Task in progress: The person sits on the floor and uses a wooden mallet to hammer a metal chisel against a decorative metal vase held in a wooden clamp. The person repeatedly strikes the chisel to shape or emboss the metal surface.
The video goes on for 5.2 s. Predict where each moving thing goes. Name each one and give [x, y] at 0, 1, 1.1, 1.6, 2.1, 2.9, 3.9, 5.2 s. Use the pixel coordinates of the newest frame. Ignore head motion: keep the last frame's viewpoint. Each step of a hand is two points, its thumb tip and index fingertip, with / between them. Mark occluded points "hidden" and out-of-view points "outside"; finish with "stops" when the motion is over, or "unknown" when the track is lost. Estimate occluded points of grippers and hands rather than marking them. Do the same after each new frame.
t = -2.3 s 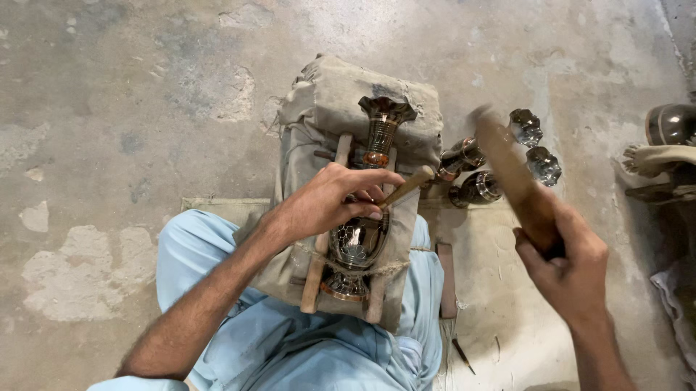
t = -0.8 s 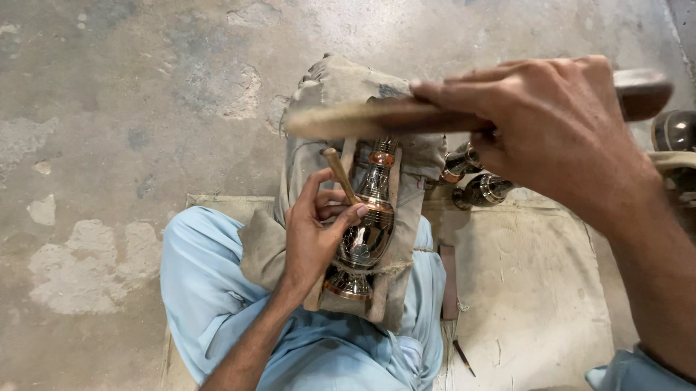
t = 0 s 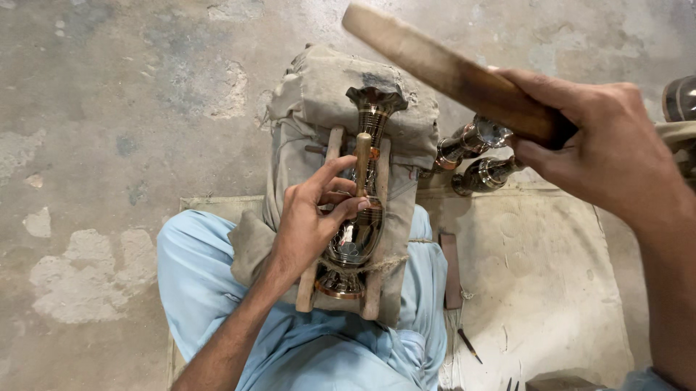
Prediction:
flat wooden mallet stick: [473, 84] [479, 125] [469, 115] [482, 138] [473, 124] [469, 176] [524, 272] [498, 175]
small wooden-handled chisel: [362, 168] [342, 171] [340, 170] [339, 171] [337, 170] [389, 180] [417, 223] [400, 178]
left hand: [364, 203]/[357, 159] [358, 203]/[339, 165] [359, 202]/[340, 165] [356, 201]/[335, 162] [354, 200]/[333, 162] [371, 209]/[389, 169] [377, 226]/[413, 217] [381, 205]/[398, 166]
right hand: [522, 145]/[507, 71] [488, 147]/[448, 106] [493, 139]/[461, 88] [488, 155]/[446, 115] [487, 141]/[451, 103] [503, 219]/[499, 166] [488, 273]/[518, 258] [541, 224]/[533, 164]

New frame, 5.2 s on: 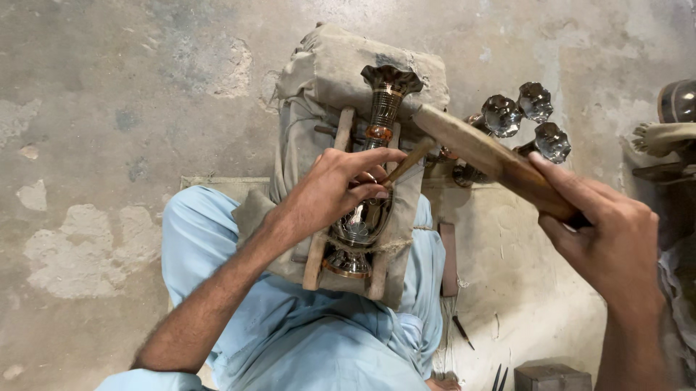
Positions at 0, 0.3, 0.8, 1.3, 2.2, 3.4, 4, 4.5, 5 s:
flat wooden mallet stick: [502, 165] [512, 143] [489, 105] [471, 112] [497, 99] [528, 163] [497, 220] [563, 275] [510, 141]
small wooden-handled chisel: [406, 164] [402, 159] [379, 155] [348, 164] [374, 156] [402, 168] [415, 200] [369, 155] [374, 164]
left hand: [385, 191]/[404, 152] [385, 189]/[399, 149] [379, 190]/[374, 150] [367, 191]/[349, 154] [374, 190]/[369, 149] [381, 194]/[400, 156] [382, 210]/[419, 190] [367, 193]/[362, 144] [374, 194]/[370, 151]
right hand: [542, 214]/[537, 154] [545, 190]/[554, 128] [536, 145]/[529, 92] [501, 134]/[469, 84] [525, 162]/[537, 95] [520, 226]/[555, 174] [503, 252]/[531, 219] [467, 270]/[496, 256] [485, 217]/[513, 177]

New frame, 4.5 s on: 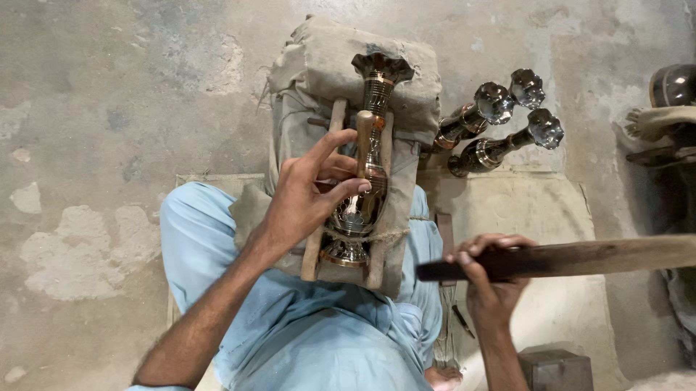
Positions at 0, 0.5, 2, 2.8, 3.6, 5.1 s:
flat wooden mallet stick: [560, 260] [503, 128] [474, 189] [451, 234] [495, 236] [492, 171]
small wooden-handled chisel: [363, 147] [369, 156] [416, 195] [425, 210] [426, 216] [401, 183]
left hand: [363, 186]/[357, 136] [369, 186]/[364, 143] [385, 212]/[421, 184] [386, 207]/[430, 195] [387, 200]/[432, 199] [379, 209]/[399, 169]
right hand: [465, 259]/[493, 244] [481, 205]/[507, 164] [512, 233]/[540, 189] [467, 278]/[475, 232] [496, 267]/[525, 243] [547, 210]/[536, 149]

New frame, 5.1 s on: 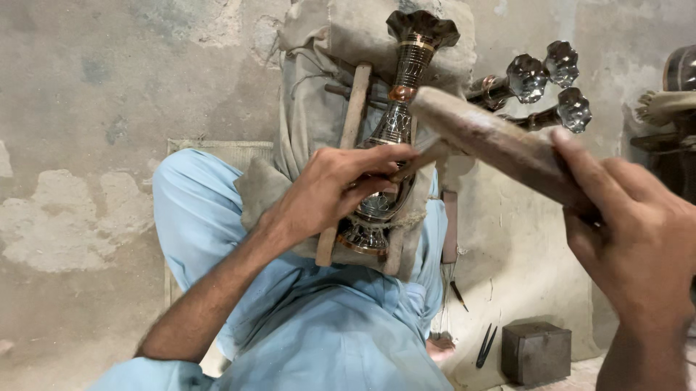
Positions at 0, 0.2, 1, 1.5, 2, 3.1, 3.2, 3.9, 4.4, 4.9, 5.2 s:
flat wooden mallet stick: [513, 154] [512, 162] [504, 144] [504, 98] [506, 122] [561, 208] [499, 212] [499, 220] [513, 164] [515, 142] [510, 122]
small wooden-handled chisel: [418, 162] [409, 165] [382, 124] [379, 126] [403, 142] [436, 187] [430, 193] [430, 195] [431, 167] [412, 145] [400, 144]
left hand: [392, 188]/[417, 147] [385, 188]/[405, 147] [384, 164]/[378, 116] [383, 166]/[373, 117] [388, 174]/[399, 126] [393, 187]/[437, 175] [390, 189]/[437, 180] [392, 183]/[438, 186] [386, 181]/[429, 152] [384, 177]/[403, 128] [383, 177]/[393, 129]
right hand: [564, 198]/[567, 134] [565, 205]/[586, 130] [549, 179]/[525, 129] [558, 119]/[527, 28] [561, 157]/[557, 76] [519, 239]/[562, 203] [518, 240]/[560, 210] [529, 230]/[551, 215] [555, 199]/[569, 160] [580, 191]/[606, 115] [576, 161]/[575, 86]

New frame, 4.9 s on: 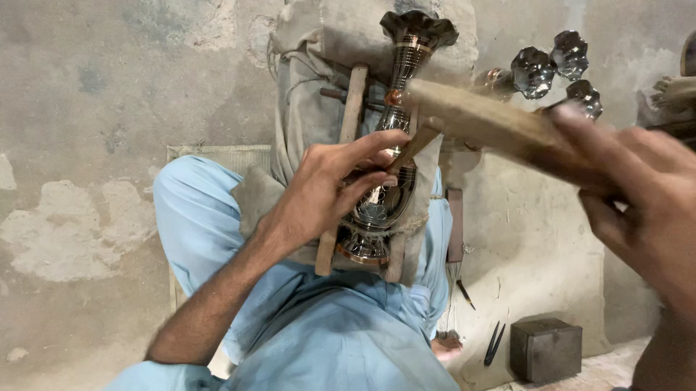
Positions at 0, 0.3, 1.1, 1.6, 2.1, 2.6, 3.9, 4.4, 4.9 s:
flat wooden mallet stick: [522, 139] [516, 119] [526, 125] [510, 130] [515, 110] [534, 157] [594, 201] [536, 140] [555, 45]
small wooden-handled chisel: [413, 147] [400, 146] [386, 145] [397, 120] [414, 130] [428, 156] [439, 184] [432, 150] [408, 124]
left hand: [386, 179]/[403, 130] [385, 180]/[393, 131] [381, 176]/[382, 130] [388, 170]/[390, 115] [387, 169]/[405, 120] [394, 185]/[427, 141] [391, 193]/[435, 170] [396, 180]/[425, 141] [392, 172]/[397, 119]
right hand: [591, 189]/[619, 110] [586, 159]/[584, 81] [599, 175]/[576, 104] [563, 170]/[538, 113] [579, 166]/[573, 83] [572, 208]/[590, 144] [567, 199]/[586, 182] [574, 177]/[606, 118] [572, 115]/[578, 34]

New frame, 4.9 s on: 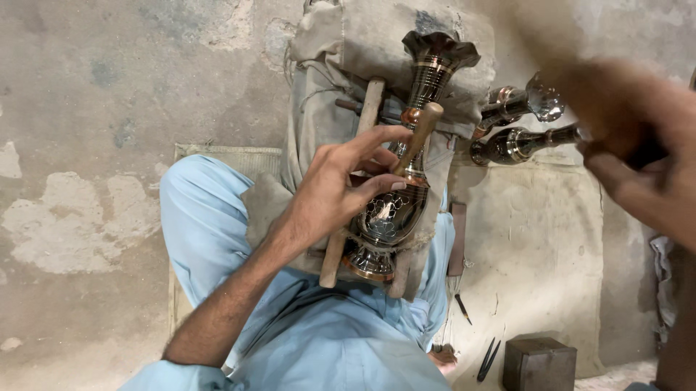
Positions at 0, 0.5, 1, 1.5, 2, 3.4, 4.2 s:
flat wooden mallet stick: [571, 71] [525, 91] [527, 84] [535, 84] [536, 124] [545, 26] [525, 98]
small wooden-handled chisel: [419, 138] [405, 132] [388, 126] [404, 129] [409, 130] [383, 130] [373, 126]
left hand: [400, 184]/[408, 132] [398, 182]/[397, 130] [394, 174]/[381, 122] [396, 178]/[395, 125] [394, 179]/[400, 123] [385, 179]/[377, 126] [370, 170]/[368, 124]
right hand: [584, 141]/[596, 62] [596, 138]/[581, 65] [568, 123]/[548, 56] [591, 124]/[557, 44] [594, 156]/[562, 92] [583, 91]/[539, 25] [580, 129]/[551, 63]

